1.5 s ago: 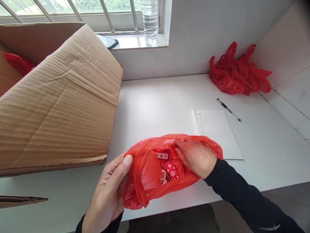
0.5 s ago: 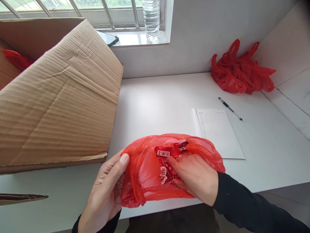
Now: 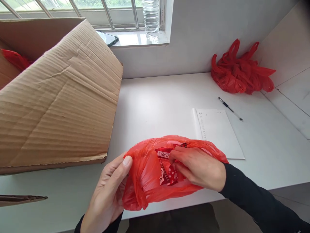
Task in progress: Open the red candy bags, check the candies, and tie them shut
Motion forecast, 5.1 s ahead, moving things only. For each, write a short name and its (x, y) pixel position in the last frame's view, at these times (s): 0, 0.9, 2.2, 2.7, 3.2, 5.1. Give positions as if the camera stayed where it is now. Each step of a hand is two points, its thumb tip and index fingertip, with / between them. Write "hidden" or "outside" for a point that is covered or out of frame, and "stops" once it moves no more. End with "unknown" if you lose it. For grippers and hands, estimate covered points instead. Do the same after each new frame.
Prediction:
right hand: (178, 162)/(176, 167) (182, 176)/(169, 174) (167, 167)/(156, 154) (170, 174)/(166, 173) (189, 163)/(178, 154) unknown

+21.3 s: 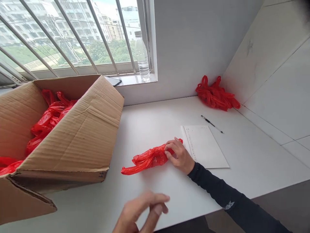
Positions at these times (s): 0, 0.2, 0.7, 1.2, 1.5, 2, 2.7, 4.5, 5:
red plastic bag of candies: (154, 157) (156, 157) (153, 154) (153, 152) (157, 154) (158, 154) (163, 161) (147, 169) (145, 165)
left hand: (152, 186)/(161, 181) (147, 158)/(147, 153) (145, 154)/(143, 147) (142, 154)/(140, 148) (138, 153)/(140, 152) (141, 161)/(141, 159) (153, 168)/(152, 159) (122, 179)/(123, 163) (128, 175)/(123, 159)
right hand: (168, 153)/(166, 152) (168, 153)/(165, 153) (169, 150)/(168, 144) (176, 146)/(177, 144) (183, 142)/(183, 147) (172, 161)/(166, 163) (157, 171)/(155, 165) (153, 161)/(145, 160) unknown

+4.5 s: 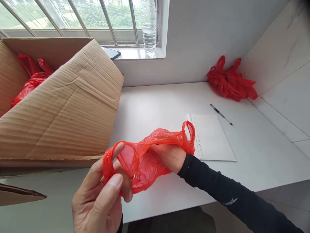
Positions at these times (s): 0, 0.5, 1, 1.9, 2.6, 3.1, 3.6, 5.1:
red plastic bag of candies: (149, 159) (149, 158) (149, 159) (148, 161) (150, 161) (153, 160) (158, 160) (162, 159)
left hand: (119, 174)/(120, 153) (127, 169)/(121, 148) (128, 166)/(123, 147) (126, 169)/(121, 148) (128, 169)/(122, 146) (128, 169)/(126, 150) (129, 169)/(125, 147) (134, 169)/(132, 148)

